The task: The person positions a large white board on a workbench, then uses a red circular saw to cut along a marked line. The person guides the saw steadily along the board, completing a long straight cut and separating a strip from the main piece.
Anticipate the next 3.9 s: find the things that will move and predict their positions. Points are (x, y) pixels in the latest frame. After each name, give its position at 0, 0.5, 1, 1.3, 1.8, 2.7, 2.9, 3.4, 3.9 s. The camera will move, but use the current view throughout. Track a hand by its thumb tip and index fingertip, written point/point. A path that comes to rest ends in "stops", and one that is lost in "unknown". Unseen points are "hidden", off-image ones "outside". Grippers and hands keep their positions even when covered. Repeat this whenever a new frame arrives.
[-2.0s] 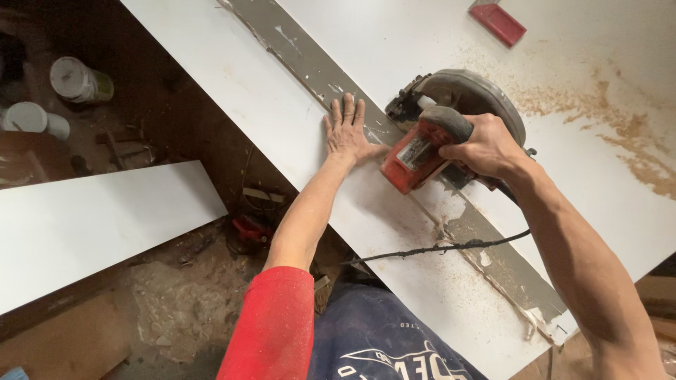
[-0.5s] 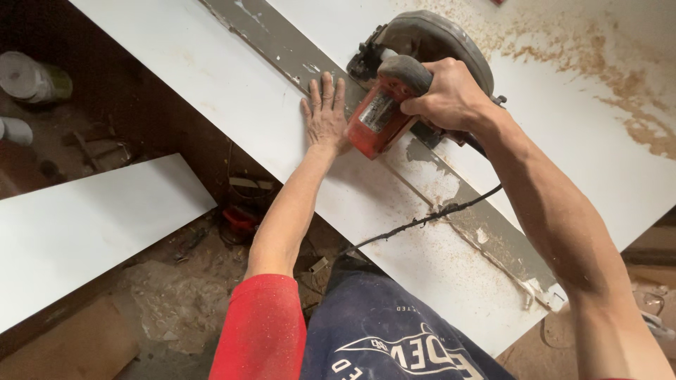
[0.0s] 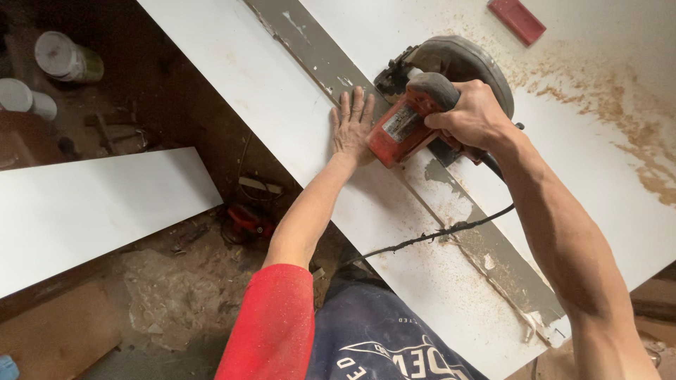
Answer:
red circular saw: (439, 101) (433, 96) (427, 88) (422, 83) (416, 75) (403, 61) (401, 59) (401, 64) (400, 74)
left hand: (387, 140)/(369, 93) (390, 148)/(369, 95) (398, 152)/(369, 96) (401, 152)/(377, 96) (403, 152)/(376, 92) (402, 154)/(379, 95) (400, 154)/(377, 94) (402, 154)/(375, 96) (393, 243)/(391, 204)
right hand: (430, 124)/(428, 110) (423, 116)/(423, 108) (416, 107)/(413, 95) (411, 102)/(411, 92) (406, 94)/(406, 82) (392, 78)/(393, 70) (391, 76)/(392, 66) (393, 80)/(398, 69) (397, 86)/(401, 58)

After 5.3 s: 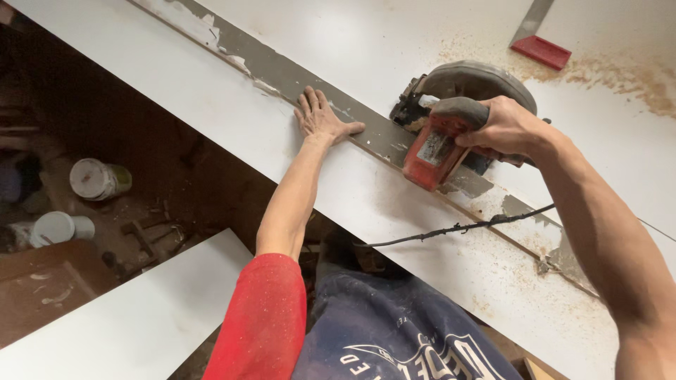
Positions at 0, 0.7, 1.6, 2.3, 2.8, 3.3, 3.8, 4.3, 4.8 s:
red circular saw: (461, 120) (453, 112) (441, 103) (435, 99) (429, 95) (418, 94) (414, 88) (405, 81) (399, 77)
right hand: (462, 143)/(457, 134) (460, 141)/(454, 122) (447, 131)/(444, 116) (436, 123)/(430, 102) (431, 119)/(425, 99) (427, 116)/(427, 107) (421, 111)/(419, 101) (408, 106)/(410, 99) (402, 100)/(406, 95)

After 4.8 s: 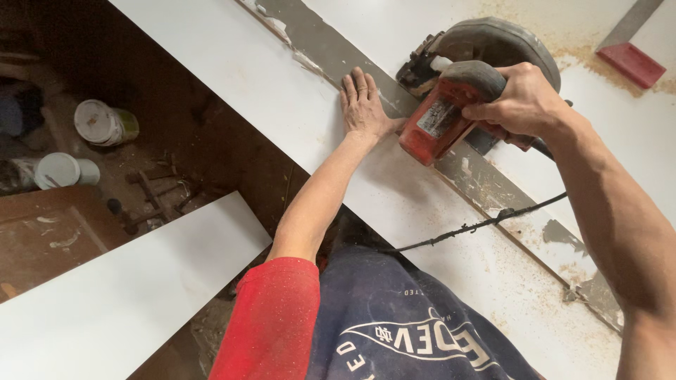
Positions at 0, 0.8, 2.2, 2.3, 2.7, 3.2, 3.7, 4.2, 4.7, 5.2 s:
red circular saw: (473, 87) (460, 78) (439, 54) (437, 52) (434, 52) (433, 52) (423, 43) (411, 33) (408, 30) (392, 17)
left hand: (411, 122)/(364, 72) (404, 114)/(365, 74) (394, 124)/(368, 74) (396, 120)/(368, 70) (374, 90)/(338, 39) (347, 73)/(312, 24) stops
right hand: (471, 115)/(475, 108) (457, 105)/(459, 95) (433, 83)/(438, 72) (433, 83)/(436, 74) (433, 81)/(434, 73) (436, 84)/(439, 74) (425, 76)/(429, 65) (413, 63)/(417, 54) (406, 60)/(411, 49) (392, 48)/(397, 40)

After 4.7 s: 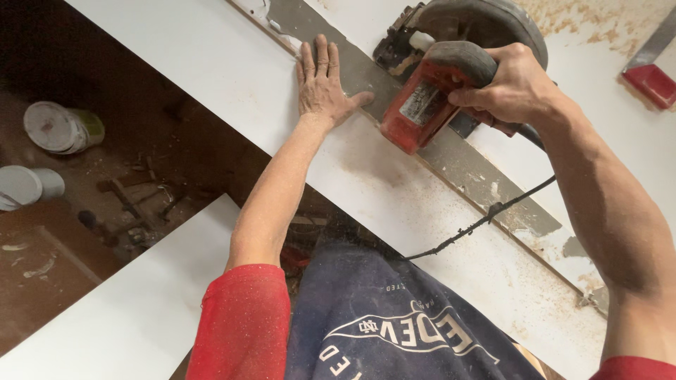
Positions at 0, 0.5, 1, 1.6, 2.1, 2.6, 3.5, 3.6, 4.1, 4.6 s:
red circular saw: (458, 70) (444, 57) (432, 47) (421, 38) (405, 33) (390, 22) (374, 6) (373, 2) outside outside
left hand: (372, 98)/(329, 40) (372, 98)/(329, 40) (371, 98)/(330, 43) (367, 96)/(330, 42) (362, 96)/(332, 41) (364, 97)/(334, 43) (371, 93)/(338, 41) (372, 97)/(346, 48) (374, 91)/(350, 43) (374, 94)/(348, 41)
right hand: (457, 102)/(460, 89) (443, 91)/(447, 80) (433, 81)/(436, 71) (422, 70)/(428, 62) (411, 61)/(410, 39) (397, 48)/(400, 34) (379, 27)/(381, 14) (374, 24)/(380, 14) (365, 15)/(372, 5) (356, 16)/(360, 6)

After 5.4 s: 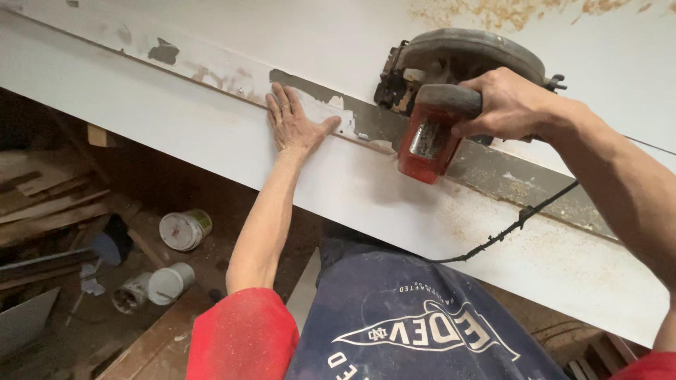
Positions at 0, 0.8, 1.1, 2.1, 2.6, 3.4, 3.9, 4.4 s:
red circular saw: (456, 97) (435, 91) (428, 89) (409, 83) (402, 79) (383, 75) (377, 70) (371, 66)
right hand: (456, 134)/(452, 113) (439, 127)/(434, 101) (433, 125)/(435, 101) (416, 115)/(406, 89) (410, 111)/(408, 95) (390, 106)/(378, 84) (381, 103)/(374, 81) (373, 102)/(368, 75)

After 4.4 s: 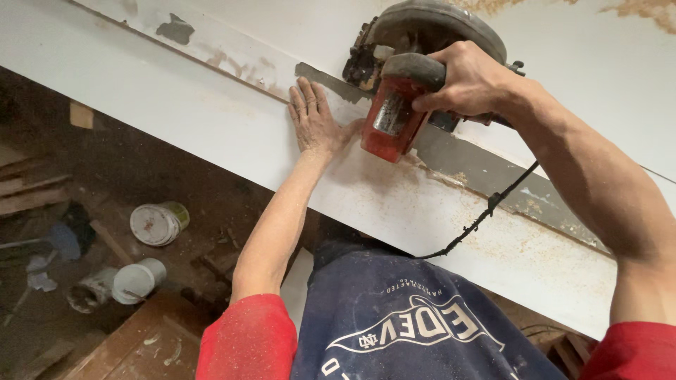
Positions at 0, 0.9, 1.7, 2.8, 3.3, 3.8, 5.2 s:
red circular saw: (420, 72) (401, 68) (384, 57) (357, 46) (352, 46) (351, 45) (327, 31)
left hand: (365, 122)/(310, 81) (356, 121)/(311, 81) (348, 124)/(310, 82) (356, 124)/(315, 84) (345, 134)/(318, 88) (281, 82)/(220, 37) (280, 82)/(218, 36)
right hand: (420, 109)/(413, 81) (403, 101)/(390, 76) (387, 92)/(380, 72) (363, 79)/(365, 68) (359, 77)/(360, 68) (360, 78)/(355, 66) (340, 64)/(346, 55)

